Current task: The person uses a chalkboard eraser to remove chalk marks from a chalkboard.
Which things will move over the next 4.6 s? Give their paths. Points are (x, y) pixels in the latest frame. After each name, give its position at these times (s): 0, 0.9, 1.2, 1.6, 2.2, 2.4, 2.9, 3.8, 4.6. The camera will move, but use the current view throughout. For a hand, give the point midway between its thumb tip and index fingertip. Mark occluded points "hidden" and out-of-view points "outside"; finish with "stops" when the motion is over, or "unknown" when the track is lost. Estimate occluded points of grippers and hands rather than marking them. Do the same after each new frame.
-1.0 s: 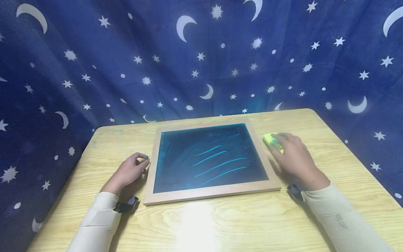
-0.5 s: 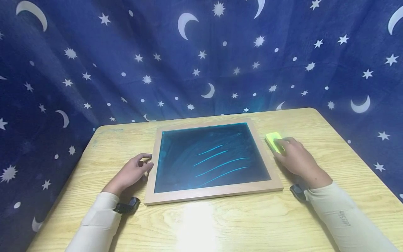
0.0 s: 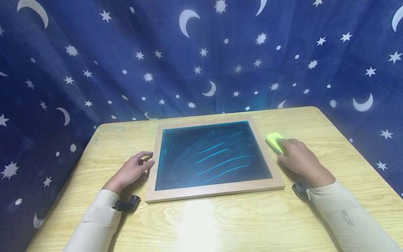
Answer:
yellow chalkboard eraser: (277, 143) (276, 142) (271, 144) (265, 149) (261, 160) (262, 161) (263, 160) (258, 162) (245, 164)
right hand: (281, 147) (279, 143) (276, 145) (270, 150) (268, 162) (268, 164) (269, 165) (263, 166) (250, 168)

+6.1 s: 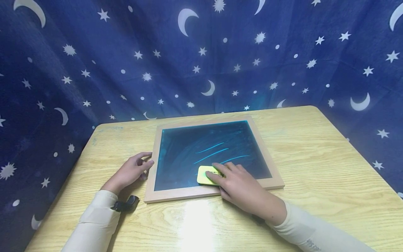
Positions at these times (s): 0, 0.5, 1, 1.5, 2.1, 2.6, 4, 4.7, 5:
yellow chalkboard eraser: (211, 176) (215, 174) (225, 169) (236, 168) (247, 165) (254, 161) (254, 152) (240, 158) (233, 164)
right hand: (215, 179) (220, 177) (231, 173) (242, 174) (255, 172) (262, 168) (261, 158) (246, 163) (239, 168)

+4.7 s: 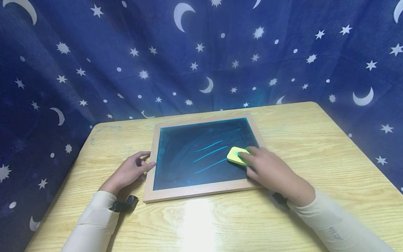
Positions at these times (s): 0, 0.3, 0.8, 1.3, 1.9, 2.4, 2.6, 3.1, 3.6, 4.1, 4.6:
yellow chalkboard eraser: (239, 157) (232, 163) (222, 173) (227, 168) (248, 154) (254, 151) (252, 151) (238, 154) (225, 162) (213, 176) (211, 175)
right hand: (245, 161) (238, 167) (227, 178) (233, 172) (255, 159) (261, 156) (259, 157) (245, 159) (232, 167) (219, 183) (217, 184)

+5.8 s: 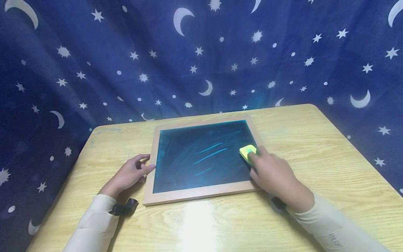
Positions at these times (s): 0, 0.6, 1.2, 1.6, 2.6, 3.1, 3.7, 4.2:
yellow chalkboard eraser: (249, 155) (234, 158) (217, 165) (206, 171) (205, 172) (218, 161) (229, 152) (236, 146)
right hand: (256, 165) (236, 168) (221, 175) (209, 182) (208, 182) (222, 170) (234, 160) (240, 153)

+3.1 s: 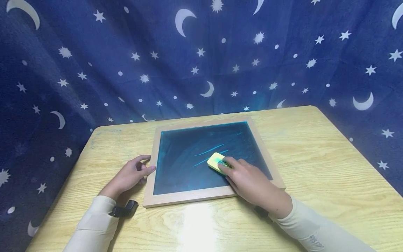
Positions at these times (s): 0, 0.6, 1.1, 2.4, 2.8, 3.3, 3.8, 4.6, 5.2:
yellow chalkboard eraser: (219, 163) (230, 154) (238, 148) (215, 164) (207, 175) (207, 171) (221, 154) (228, 151) (219, 155)
right hand: (223, 172) (235, 162) (241, 155) (218, 173) (211, 184) (212, 180) (225, 163) (232, 159) (225, 163)

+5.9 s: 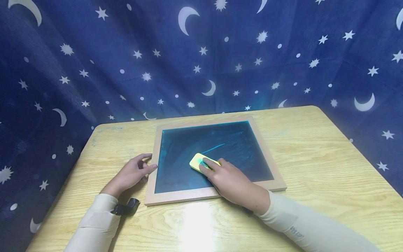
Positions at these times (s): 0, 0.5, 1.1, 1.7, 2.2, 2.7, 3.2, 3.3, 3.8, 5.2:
yellow chalkboard eraser: (203, 165) (192, 177) (203, 166) (223, 149) (240, 140) (242, 139) (229, 143) (227, 144) (210, 154) (202, 158)
right hand: (206, 173) (197, 186) (206, 173) (227, 155) (245, 145) (246, 144) (233, 148) (231, 149) (214, 161) (205, 164)

